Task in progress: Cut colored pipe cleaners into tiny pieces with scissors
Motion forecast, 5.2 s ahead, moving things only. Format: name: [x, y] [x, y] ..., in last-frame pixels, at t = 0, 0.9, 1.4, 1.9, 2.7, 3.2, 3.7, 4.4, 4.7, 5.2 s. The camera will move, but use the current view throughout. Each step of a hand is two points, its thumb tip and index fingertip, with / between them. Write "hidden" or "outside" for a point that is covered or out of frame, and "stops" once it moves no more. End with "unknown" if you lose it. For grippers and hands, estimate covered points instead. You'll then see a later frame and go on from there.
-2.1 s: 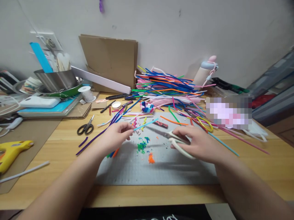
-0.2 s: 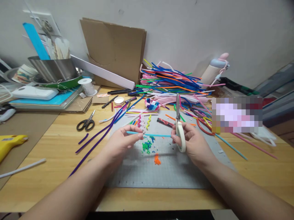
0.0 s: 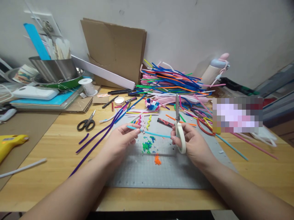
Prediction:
white-handled scissors: [179, 126] [164, 141] [163, 144] [164, 144] [164, 145] [164, 144] [164, 145] [167, 142] [167, 140] [164, 142]
light blue pipe cleaner: [149, 133] [144, 131] [144, 132] stops
right hand: [169, 137]/[173, 130] [165, 153]/[170, 145] [164, 154]/[169, 148] [164, 153]/[171, 149] [163, 154]/[170, 149] [166, 153]/[172, 151] [164, 153]/[174, 152] [168, 148]/[176, 150] [168, 148]/[174, 146] [167, 149]/[170, 144]

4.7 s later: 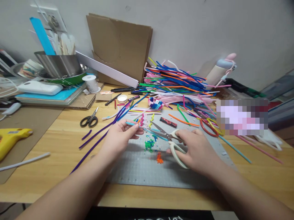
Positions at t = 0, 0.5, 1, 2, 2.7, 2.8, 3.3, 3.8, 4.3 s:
right hand: [171, 147]/[177, 145] [170, 148]/[173, 144] [170, 148]/[173, 145] [169, 151]/[177, 151] [171, 148]/[178, 148] [170, 150]/[176, 147] [171, 149]/[175, 149] [172, 148]/[177, 150] [172, 147]/[179, 150]

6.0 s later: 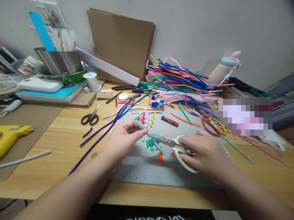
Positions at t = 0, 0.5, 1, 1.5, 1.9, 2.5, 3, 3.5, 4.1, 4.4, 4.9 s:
white-handled scissors: [174, 145] [174, 147] [176, 148] [171, 140] [170, 140] [170, 142] [170, 142] [173, 139] [169, 139] stops
light blue pipe cleaner: [147, 133] [145, 133] [146, 133] [143, 126] stops
left hand: [150, 131]/[148, 130] [147, 126]/[144, 129] [145, 123]/[142, 126] [143, 120]/[139, 122] [141, 121]/[140, 123] [142, 120]/[141, 125] [141, 120]/[139, 122] [139, 119]/[137, 123] [138, 118]/[136, 123] [138, 120]/[139, 125] [138, 120]/[138, 125]
right hand: [176, 151]/[182, 151] [178, 153]/[184, 153] [177, 156]/[183, 154] [174, 149]/[178, 146] [174, 147]/[177, 144] [172, 149]/[179, 151] [174, 148]/[181, 151] [174, 146]/[181, 149] [171, 147]/[175, 144] [171, 146]/[176, 144] [173, 146]/[179, 149]

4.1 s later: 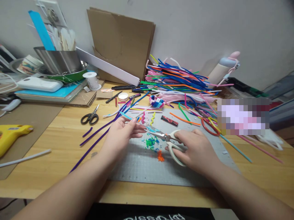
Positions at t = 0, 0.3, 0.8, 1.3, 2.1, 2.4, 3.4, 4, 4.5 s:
left hand: [138, 118]/[136, 122] [138, 120]/[139, 125] [138, 120]/[138, 124] [142, 121]/[138, 123] [143, 122]/[142, 125] [144, 122]/[142, 125] [142, 122]/[140, 124] [142, 120]/[140, 123] [143, 121]/[144, 127]
right hand: [170, 146]/[175, 144] [171, 146]/[176, 144] [172, 146]/[179, 148] [171, 146]/[178, 147] [172, 146]/[176, 146] [173, 146]/[179, 148] [173, 145]/[181, 150] [172, 146]/[175, 143] [172, 146]/[177, 146]

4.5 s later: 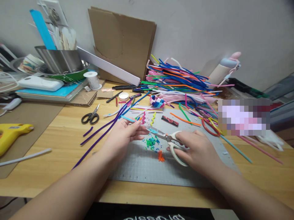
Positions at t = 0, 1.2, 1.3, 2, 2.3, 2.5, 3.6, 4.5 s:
light blue pipe cleaner: [141, 125] [137, 123] [136, 123] [134, 122] [136, 124] stops
left hand: [144, 121]/[144, 127] [140, 119]/[136, 121] [143, 121]/[137, 121] [147, 123]/[142, 124] [148, 125]/[145, 126] [148, 125]/[145, 126] [147, 125]/[144, 126] [146, 124]/[144, 127]
right hand: [172, 146]/[177, 146] [172, 146]/[176, 145] [172, 146]/[176, 145] [174, 144]/[178, 141] [173, 146]/[176, 142] [173, 146]/[176, 143] [175, 145]/[184, 150] [172, 144]/[175, 141]

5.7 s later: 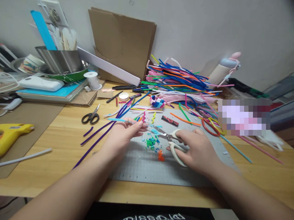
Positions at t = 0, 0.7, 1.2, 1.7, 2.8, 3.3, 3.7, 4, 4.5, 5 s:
left hand: [145, 122]/[142, 126] [146, 121]/[139, 124] [147, 123]/[143, 126] [146, 122]/[142, 126] [145, 124]/[138, 121] [147, 125]/[139, 123] [147, 125]/[139, 124] [148, 125]/[140, 124] [147, 125]/[139, 125] [145, 124]/[143, 124]
right hand: [173, 146]/[177, 144] [173, 145]/[176, 142] [172, 146]/[177, 145] [174, 146]/[182, 150] [173, 147]/[178, 146] [172, 147]/[175, 146] [172, 147]/[175, 145] [172, 147]/[175, 145] [172, 147]/[179, 150] [173, 144]/[181, 148]

